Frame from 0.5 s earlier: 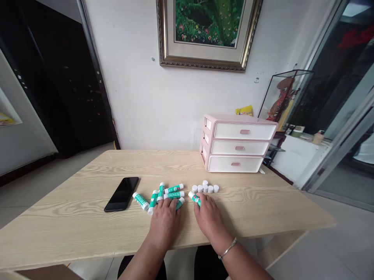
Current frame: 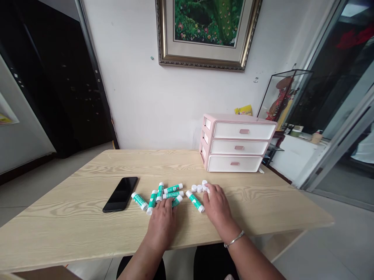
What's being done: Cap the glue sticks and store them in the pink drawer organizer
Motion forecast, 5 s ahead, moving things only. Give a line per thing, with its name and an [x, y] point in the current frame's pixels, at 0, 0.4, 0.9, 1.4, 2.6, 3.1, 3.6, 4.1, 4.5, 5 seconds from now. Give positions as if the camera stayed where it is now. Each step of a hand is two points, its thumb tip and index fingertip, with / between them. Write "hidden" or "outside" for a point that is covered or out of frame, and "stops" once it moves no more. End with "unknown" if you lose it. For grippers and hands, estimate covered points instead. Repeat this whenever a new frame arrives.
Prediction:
green and white glue stick: [176, 201] [175, 201] [175, 205] [179, 208] [177, 207] [161, 214] [157, 216] [167, 211] [182, 209] [208, 195]
white glue stick cap: [215, 188] [214, 188] [207, 186] [187, 199] [180, 203] [162, 207] [157, 209] [169, 204] [186, 205] [204, 189]
left hand: [172, 205]/[175, 201] [177, 205]/[177, 196] [180, 208]/[181, 201] [181, 213]/[184, 211] [181, 214]/[184, 208] [160, 202]/[166, 222] [159, 203]/[162, 223] [168, 202]/[174, 213] [175, 207]/[179, 195] [177, 207]/[181, 205]
right hand: [207, 192]/[204, 186] [216, 191]/[211, 185] [206, 188]/[205, 182] [190, 202]/[187, 193] [186, 211]/[183, 198] [191, 202]/[188, 201] [190, 203]/[186, 202] [179, 215]/[177, 207] [183, 213]/[182, 206] [204, 196]/[203, 195]

